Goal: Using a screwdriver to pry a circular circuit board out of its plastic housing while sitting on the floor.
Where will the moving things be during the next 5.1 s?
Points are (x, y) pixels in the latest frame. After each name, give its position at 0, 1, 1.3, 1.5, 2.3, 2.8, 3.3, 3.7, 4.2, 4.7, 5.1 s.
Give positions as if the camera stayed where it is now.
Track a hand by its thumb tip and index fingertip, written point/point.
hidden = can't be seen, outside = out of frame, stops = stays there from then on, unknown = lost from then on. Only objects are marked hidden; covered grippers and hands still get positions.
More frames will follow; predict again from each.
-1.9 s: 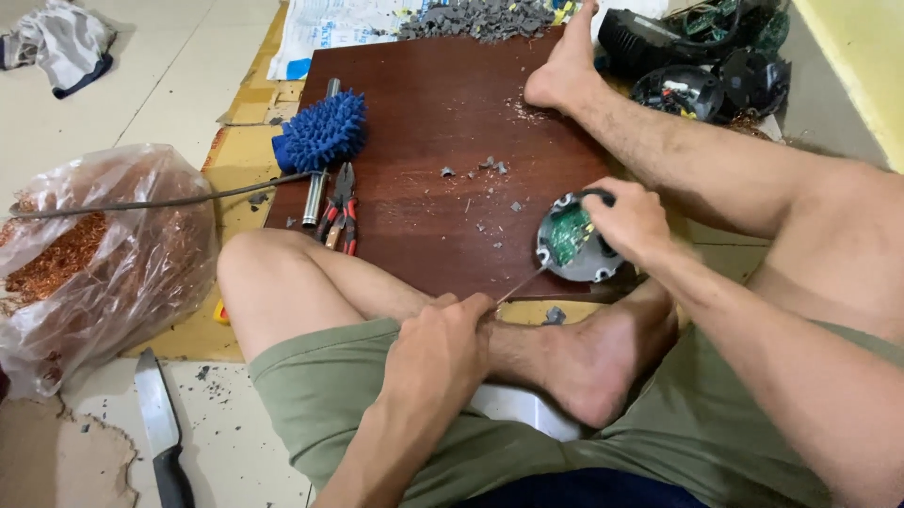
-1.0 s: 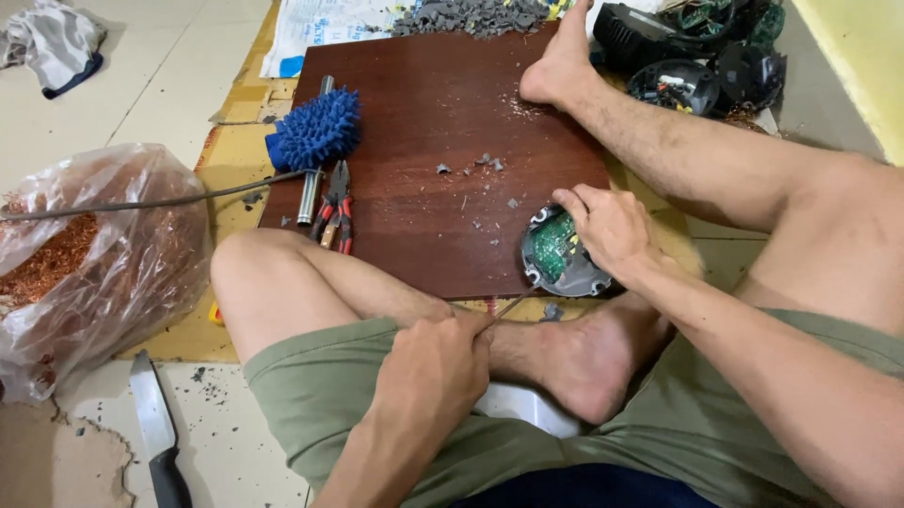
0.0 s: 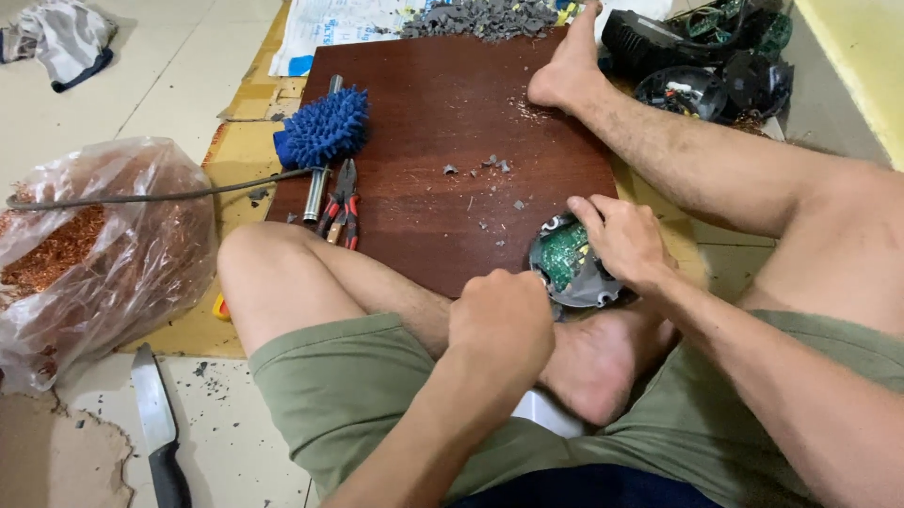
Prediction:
round plastic housing with green circuit board: (576, 261) (601, 251) (601, 245) (604, 248) (594, 245) (590, 257) (584, 250) (581, 248) (588, 251) (597, 249) (599, 248)
screwdriver: (542, 282) (550, 288) (547, 281) (529, 284) (550, 299) (516, 287) (506, 297) (512, 276) (528, 270) (529, 298) (521, 306)
left hand: (520, 308)/(525, 314) (540, 292)/(539, 294) (534, 289)/(521, 286) (525, 295)/(518, 305) (537, 340)/(535, 329) (501, 299)/(504, 296) (485, 311)/(496, 304) (496, 286)/(501, 287) (512, 281)/(507, 280) (531, 311)/(536, 296) (519, 313)/(523, 306)
right hand: (570, 202)/(583, 225) (605, 190)/(612, 209) (598, 191)/(619, 204) (597, 196)/(619, 208) (597, 192)/(617, 216) (580, 205)/(599, 214) (563, 203)/(581, 204) (552, 202)/(575, 206) (565, 200)/(586, 206) (585, 203)/(606, 224) (590, 200)/(610, 221)

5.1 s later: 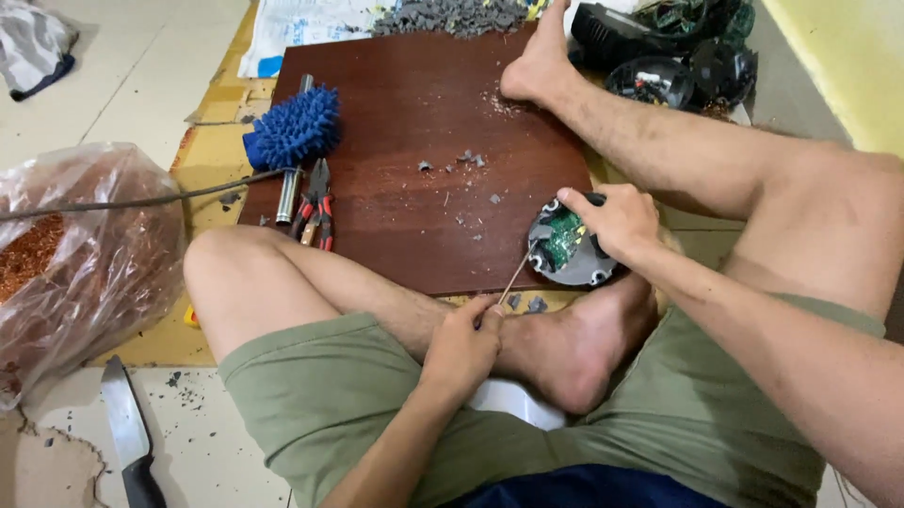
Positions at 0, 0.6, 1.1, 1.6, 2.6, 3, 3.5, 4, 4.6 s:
screwdriver: (499, 302) (496, 306) (508, 316) (527, 285) (510, 317) (512, 317) (521, 311) (534, 303) (525, 300)
left hand: (496, 309)/(501, 302) (492, 338)/(493, 300) (497, 337)/(502, 316) (518, 314)/(510, 306) (508, 345)/(508, 315) (496, 342)/(505, 325) (507, 337)/(515, 316) (525, 324)/(536, 309) (510, 316)/(523, 309)
right hand: (562, 195)/(584, 215) (584, 189)/(610, 196) (589, 182)/(603, 198) (585, 179)/(600, 199) (579, 189)/(603, 196) (574, 189)/(596, 203) (573, 189)/(597, 195) (571, 188)/(591, 200) (568, 198)/(591, 208)

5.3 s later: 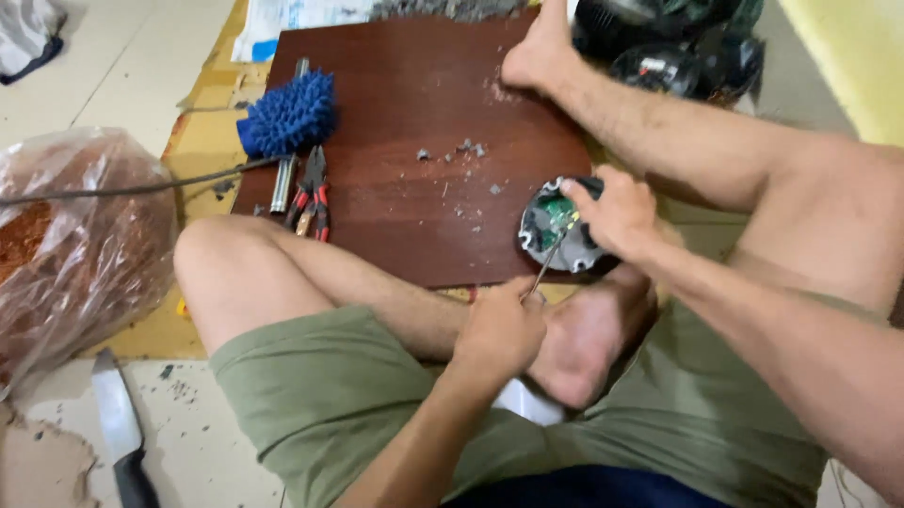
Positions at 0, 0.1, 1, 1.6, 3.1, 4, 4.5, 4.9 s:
round plastic housing with green circuit board: (565, 226) (564, 225) (568, 224) (553, 186) (549, 226) stops
screwdriver: (534, 288) (529, 290) (517, 294) (492, 292) (492, 290) (481, 303) (481, 289) (501, 262)
left hand: (532, 297)/(540, 287) (532, 300)/(540, 288) (523, 304)/(524, 306) (498, 305)/(495, 290) (494, 307)/(495, 299) (470, 320)/(482, 300) (469, 302)/(481, 291) (484, 283)/(490, 286)
right hand: (564, 186)/(588, 193) (565, 185)/(590, 193) (577, 180)/(597, 186) (574, 157)/(597, 149) (536, 196)/(586, 179) (535, 171)/(552, 182) (524, 170)/(529, 181) (526, 175)/(527, 180)

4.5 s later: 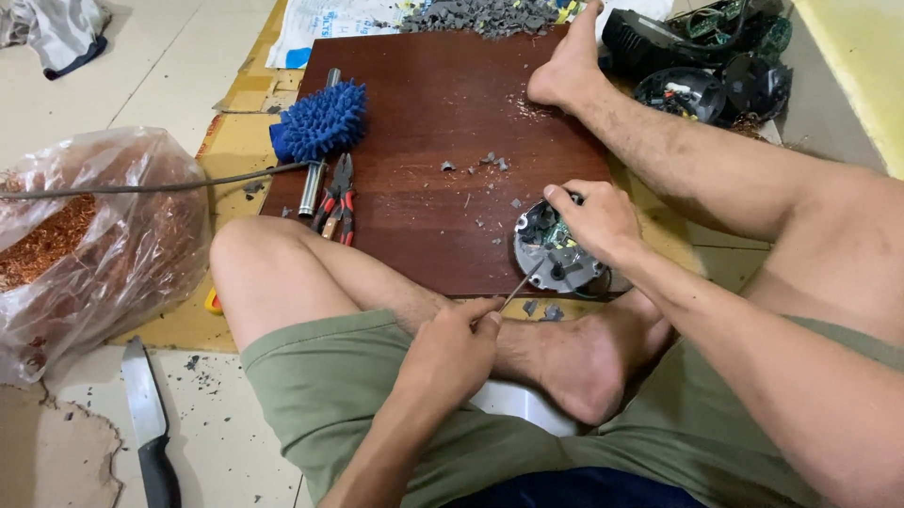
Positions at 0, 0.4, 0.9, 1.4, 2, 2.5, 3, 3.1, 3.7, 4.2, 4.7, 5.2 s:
round plastic housing with green circuit board: (562, 250) (565, 250) (585, 256) (580, 250) (581, 254) (590, 255) (590, 252) (590, 251) (592, 250) (599, 247) (588, 255) (581, 243)
screwdriver: (501, 306) (523, 281) (523, 311) (533, 307) (518, 299) (522, 285) (536, 307) (525, 321) (525, 317) (535, 333) (526, 317) (521, 292)
left hand: (490, 319)/(501, 307) (506, 300)/(511, 303) (515, 334)/(522, 326) (523, 365)/(520, 315) (499, 332)/(510, 313) (508, 305)/(518, 289) (523, 358)/(527, 322) (522, 345)/(530, 312) (513, 343)/(525, 310) (532, 338)/(547, 332) (510, 350)/(518, 329) (512, 320)/(519, 303)
right hand: (547, 191)/(550, 201) (548, 196)/(548, 200) (581, 199)/(590, 204) (579, 194)/(594, 197) (575, 195)/(583, 204) (577, 197)/(583, 207) (586, 194)/(597, 203) (587, 193)/(599, 201) (593, 199)/(601, 204) (600, 193)/(605, 199) (584, 202)/(595, 210) (577, 182)/(583, 196)

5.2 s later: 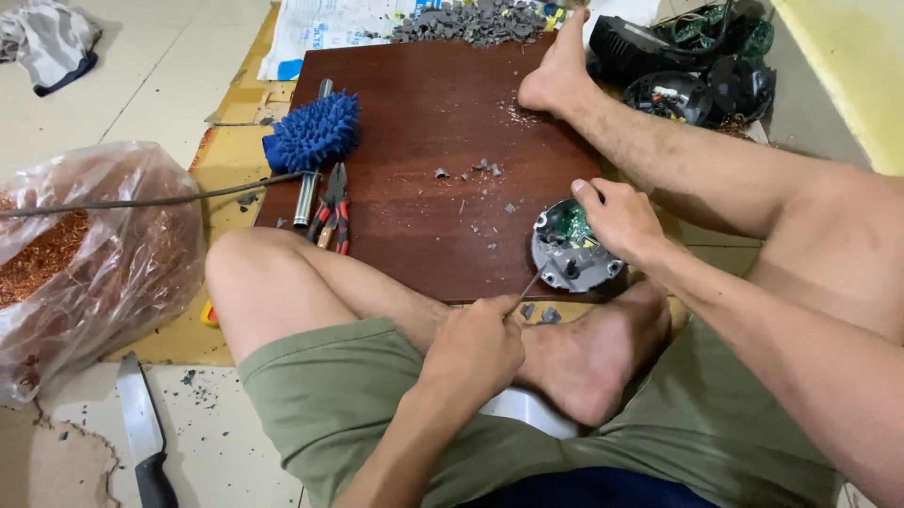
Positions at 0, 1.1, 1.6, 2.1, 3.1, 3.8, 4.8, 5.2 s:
screwdriver: (520, 298) hidden (553, 292) (504, 297) (517, 322) (502, 328) (499, 307) (502, 289)
left hand: (512, 326)/(519, 309) (523, 308)/(525, 314) (542, 328)/(545, 296) (502, 314)/(502, 292) (518, 345)/(516, 309) (500, 353)/(499, 325) (486, 334)/(493, 313) (493, 308)/(502, 297)
right hand: (574, 186)/(580, 200) (568, 199)/(567, 218) (587, 190)/(592, 203) (610, 193)/(610, 213) (576, 193)/(588, 202) (559, 200)/(579, 204) (549, 210)/(557, 215) (547, 210)/(554, 219)

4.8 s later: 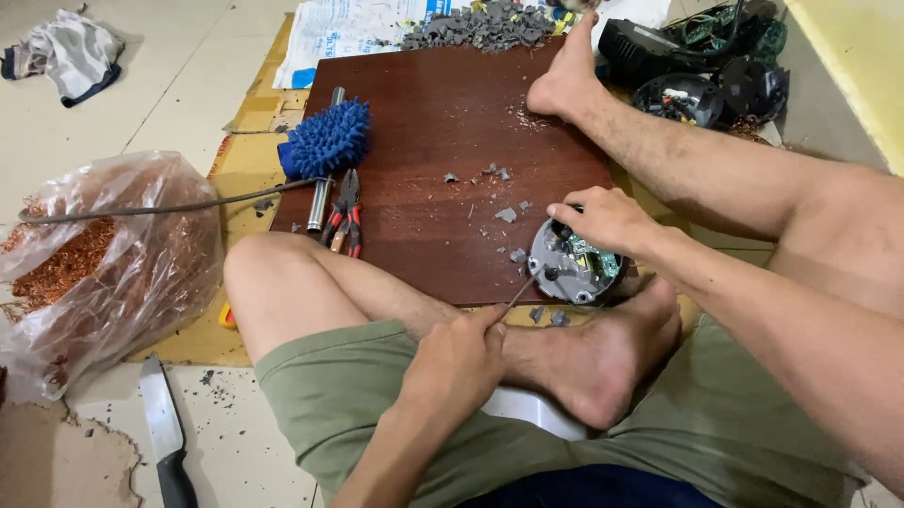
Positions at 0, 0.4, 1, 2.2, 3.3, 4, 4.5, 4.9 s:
round plastic housing with green circuit board: (578, 258) (578, 259) (576, 269) (583, 257) (564, 246) (552, 252) (549, 253) (556, 258)
screwdriver: (507, 308) (510, 289) (533, 282) (535, 296) (470, 322) (478, 309) (507, 270) (474, 301)
left hand: (494, 334)/(501, 313) (501, 308)/(510, 298) (507, 315)/(513, 315) (528, 303)/(523, 290) (465, 333)/(469, 325) (467, 329)/(484, 316) (482, 309)/(484, 310) (456, 314)/(466, 308)
right hand: (556, 210)/(564, 216) (554, 210)/(561, 219) (547, 224)/(553, 231) (556, 205)/(565, 222) (572, 215)/(578, 198) (533, 201)/(543, 207) (522, 204)/(533, 209) (538, 213)/(550, 222)

